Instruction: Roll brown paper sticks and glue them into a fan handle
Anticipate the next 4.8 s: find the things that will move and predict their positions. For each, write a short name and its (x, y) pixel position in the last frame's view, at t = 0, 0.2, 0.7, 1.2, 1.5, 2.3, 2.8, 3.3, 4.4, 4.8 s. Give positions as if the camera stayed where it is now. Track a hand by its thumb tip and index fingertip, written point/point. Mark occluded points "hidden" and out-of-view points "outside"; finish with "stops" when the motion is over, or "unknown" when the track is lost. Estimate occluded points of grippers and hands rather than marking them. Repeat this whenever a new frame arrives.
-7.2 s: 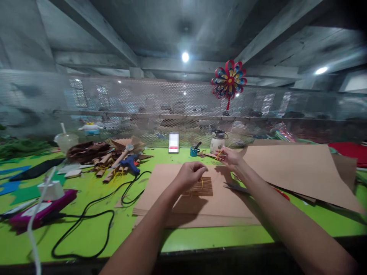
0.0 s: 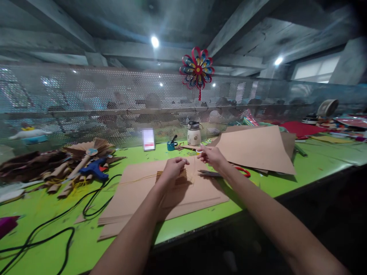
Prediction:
red and yellow handled scissors: (228, 174) (228, 174) (229, 177) (224, 167) (212, 163) (206, 160) (208, 161) (224, 173) (197, 195) (197, 200)
thin yellow string: (193, 160) (190, 163) (184, 167) (181, 170) (183, 167) (181, 166) (182, 165) (178, 157) (164, 141) (164, 141)
left hand: (189, 161)/(189, 165) (185, 160)/(186, 163) (181, 159)/(181, 162) (177, 157)/(174, 161) (177, 157)/(175, 161) (175, 157)/(174, 161) (174, 156)/(171, 160) (172, 147)/(172, 151) (167, 141)/(169, 145) (166, 140)/(168, 144)
right hand: (198, 146)/(197, 152) (220, 164)/(220, 165) (236, 181)/(223, 175) (216, 178)/(213, 176) (199, 166)/(202, 170) (197, 162)/(199, 167) (197, 164)/(206, 169) (225, 180)/(219, 178) (194, 196)/(187, 187) (195, 200)/(188, 191)

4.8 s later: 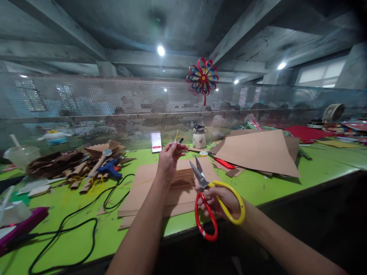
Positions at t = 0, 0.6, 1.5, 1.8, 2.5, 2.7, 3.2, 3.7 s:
red and yellow handled scissors: (209, 192) (206, 193) (201, 205) (202, 198) (196, 200) (195, 198) (195, 198) (194, 192)
right hand: (205, 196)/(197, 188) (202, 197)/(196, 189) (196, 209)/(189, 197) (196, 200)/(191, 189) (191, 203)/(185, 189) (191, 201)/(185, 189) (190, 201)/(186, 190) (190, 193)/(185, 182)

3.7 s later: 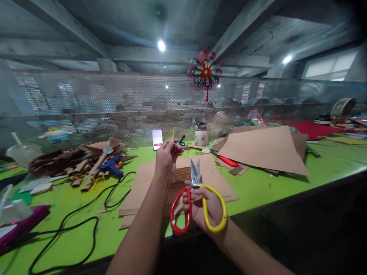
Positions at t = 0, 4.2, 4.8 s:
red and yellow handled scissors: (197, 191) (242, 157) (246, 163)
thin yellow string: (173, 137) (131, 152) (165, 144)
left hand: (175, 139)/(176, 142) (61, 96)/(77, 97) (102, 115)/(104, 116)
right hand: (193, 192)/(187, 180) (242, 160)/(243, 155) (224, 159)/(221, 170)

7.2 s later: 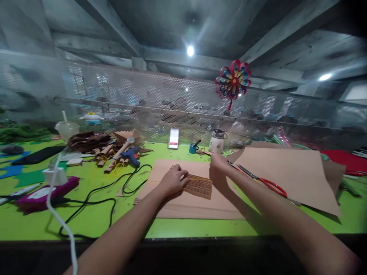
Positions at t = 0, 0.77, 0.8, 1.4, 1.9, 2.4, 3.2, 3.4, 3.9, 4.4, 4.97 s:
thin yellow string: (198, 177) (199, 178) (198, 179) (201, 182) (202, 189) (198, 188) (193, 179) (194, 183) (199, 179) (199, 182) (197, 191)
left hand: (189, 178)/(189, 174) (185, 176)/(183, 179) (184, 178)/(182, 181) (176, 185)/(174, 186) (177, 183)/(176, 184) (181, 177)/(178, 179) (181, 168)/(180, 171) (182, 169)/(180, 174) (184, 169)/(180, 171) (177, 164)/(175, 167) (175, 179)/(171, 183)
right hand: (212, 165)/(212, 164) (217, 183)/(217, 185) (217, 184)/(218, 186) (225, 188)/(228, 190) (222, 180)/(226, 186) (217, 197)/(220, 201) (201, 184)/(202, 186) (208, 176)/(209, 178) (216, 190)/(207, 181) (215, 185)/(217, 190) (220, 193)/(217, 201)

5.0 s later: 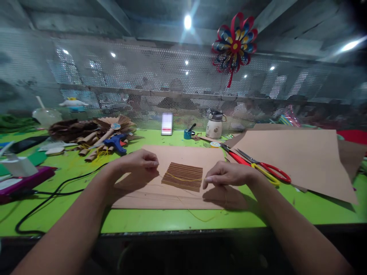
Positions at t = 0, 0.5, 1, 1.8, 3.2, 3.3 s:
thin yellow string: (182, 180) (183, 168) (184, 167) (190, 210) stops
left hand: (159, 167)/(155, 171) (162, 162)/(158, 167) (164, 162)/(158, 167) (160, 158)/(162, 154) (176, 168)/(176, 170) (176, 166)/(176, 169)
right hand: (206, 182)/(204, 190) (206, 167)/(207, 171) (210, 170)/(210, 173) (204, 169)/(201, 160) (195, 175)/(196, 168) (193, 178)/(196, 172)

